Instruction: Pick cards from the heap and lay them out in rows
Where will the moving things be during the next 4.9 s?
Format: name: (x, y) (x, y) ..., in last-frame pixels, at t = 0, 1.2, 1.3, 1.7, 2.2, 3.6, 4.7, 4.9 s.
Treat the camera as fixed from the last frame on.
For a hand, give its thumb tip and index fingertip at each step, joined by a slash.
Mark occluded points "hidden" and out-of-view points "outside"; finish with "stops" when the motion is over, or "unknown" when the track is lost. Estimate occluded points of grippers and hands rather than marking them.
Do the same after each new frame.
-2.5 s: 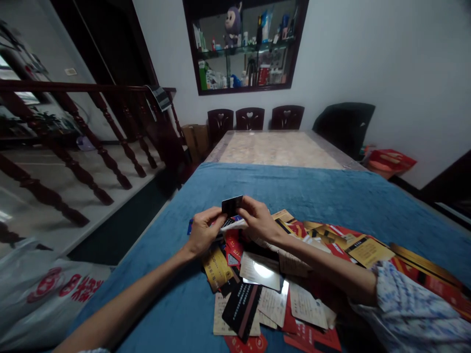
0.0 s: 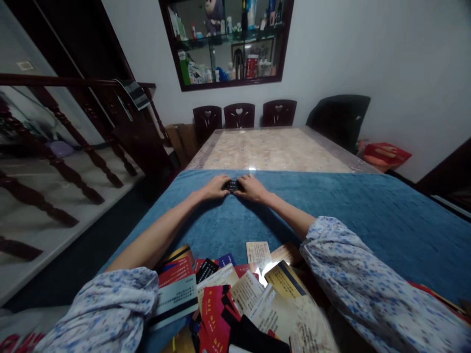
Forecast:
pale blue-white card: (175, 299) (175, 299) (175, 299) (175, 299) (175, 299) (175, 306) (176, 287) (176, 280)
left hand: (229, 192)/(234, 184) (230, 194)/(234, 190) (232, 196)/(233, 191) (223, 196)/(227, 189) (197, 220)/(203, 216) (163, 330)/(172, 312) (153, 291)/(173, 279) (155, 280)/(175, 270)
right hand: (235, 193)/(237, 184) (236, 194)/(239, 188) (236, 195)/(239, 188) (236, 196)/(235, 185) (223, 229)/(210, 214) (188, 322)/(186, 300) (200, 289)/(180, 274) (198, 279)/(184, 269)

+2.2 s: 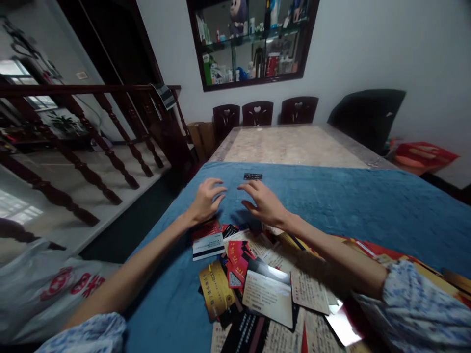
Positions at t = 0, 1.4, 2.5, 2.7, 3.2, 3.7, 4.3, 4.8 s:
pale blue-white card: (208, 245) (208, 249) (209, 236) (209, 232) (231, 212) (246, 197) (249, 187) (250, 187)
left hand: (224, 194)/(228, 192) (202, 260)/(207, 251) (196, 234)/(208, 229) (197, 228)/(209, 224) (219, 218)/(227, 201) (236, 205)/(245, 193) (241, 194)/(246, 186) (242, 193)/(247, 187)
right hand: (244, 201)/(234, 190) (218, 259)/(215, 247) (226, 240)/(212, 229) (225, 233)/(215, 226) (242, 221)/(233, 207) (254, 208)/(251, 194) (254, 194)/(257, 190) (255, 194)/(258, 192)

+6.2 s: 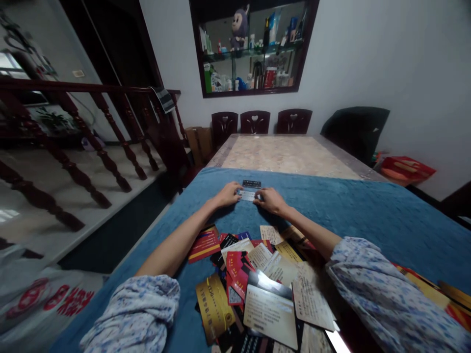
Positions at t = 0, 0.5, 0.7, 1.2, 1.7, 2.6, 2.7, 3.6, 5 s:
red card with white text: (204, 246) (204, 246) (204, 246) (203, 247) (204, 248) (204, 251) (204, 249) (204, 241) (239, 206)
left hand: (239, 197)/(244, 193) (218, 199)/(221, 200) (210, 212)/(214, 212) (195, 236)/(201, 233) (200, 259)/(201, 248) (195, 260)/(195, 262) (195, 256)/(195, 261) (193, 253)/(203, 233) (229, 215)/(236, 199)
right hand: (255, 201)/(256, 198) (245, 198)/(242, 191) (235, 206)/(230, 201) (213, 240)/(210, 232) (212, 258)/(211, 247) (213, 261)/(214, 254) (214, 256)/(212, 252) (221, 244)/(208, 231) (248, 218)/(245, 201)

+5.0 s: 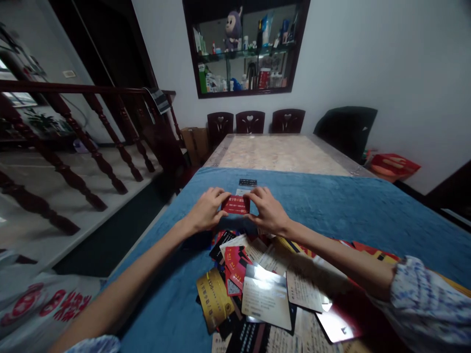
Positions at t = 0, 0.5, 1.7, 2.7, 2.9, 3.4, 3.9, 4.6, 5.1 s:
red card with white text: (236, 204) (243, 206) (244, 208) (243, 209) (242, 208) (242, 209) (242, 210) stops
left hand: (226, 212)/(233, 197) (235, 213)/(241, 201) (234, 214)/(239, 205) (232, 214)/(237, 203) (228, 213)/(234, 202) (229, 214)/(235, 207) (227, 214)/(235, 206) (199, 225)/(206, 223) (188, 249)/(194, 236)
right hand: (245, 215)/(241, 199) (249, 216)/(250, 204) (250, 215)/(251, 208) (250, 214)/(251, 210) (250, 214)/(252, 210) (250, 215)/(251, 211) (250, 215)/(251, 211) (238, 218)/(234, 212) (210, 249)/(207, 234)

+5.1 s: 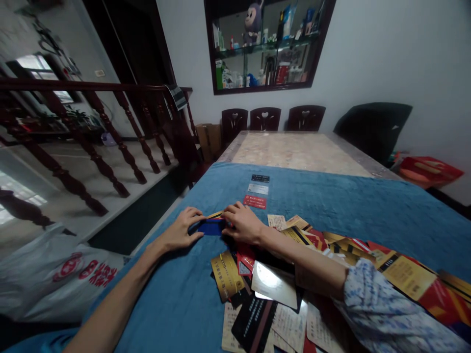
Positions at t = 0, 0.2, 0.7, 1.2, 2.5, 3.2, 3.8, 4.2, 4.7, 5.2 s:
dark blue card: (211, 227) (209, 228) (209, 230) (209, 228) (222, 218) (216, 223) (219, 213) (220, 210) (246, 205) (280, 189)
left hand: (203, 232)/(209, 221) (202, 235)/(209, 222) (203, 235)/(209, 228) (203, 227)/(206, 231) (204, 223)/(208, 220) (206, 219)/(212, 208) (211, 223)/(212, 203) (214, 221)/(214, 202) (237, 215)/(238, 199) (270, 198)/(272, 184)
right hand: (223, 233)/(221, 221) (219, 240)/(219, 225) (220, 240)/(218, 229) (218, 228)/(221, 232) (228, 210)/(217, 209) (225, 227)/(217, 213) (233, 211)/(223, 204) (233, 210)/(223, 202) (259, 216)/(247, 199) (292, 198)/(284, 186)

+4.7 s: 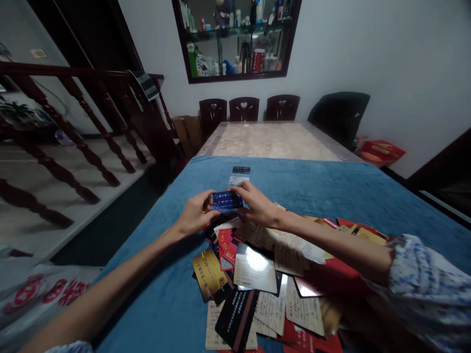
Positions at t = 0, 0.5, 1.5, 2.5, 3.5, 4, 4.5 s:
dark blue card: (227, 200) (260, 180) (262, 168) stops
left hand: (217, 212)/(218, 194) (250, 190)/(251, 176) (254, 174)/(256, 167) (253, 174)/(254, 169) (252, 170)/(252, 161) (228, 168)/(229, 159) (206, 197)/(210, 188)
right hand: (240, 209)/(226, 194) (270, 188)/(263, 177) (272, 173)/(268, 167) (269, 174)/(267, 168) (270, 175)/(267, 166) (263, 165)/(260, 163) (244, 182)/(239, 181)

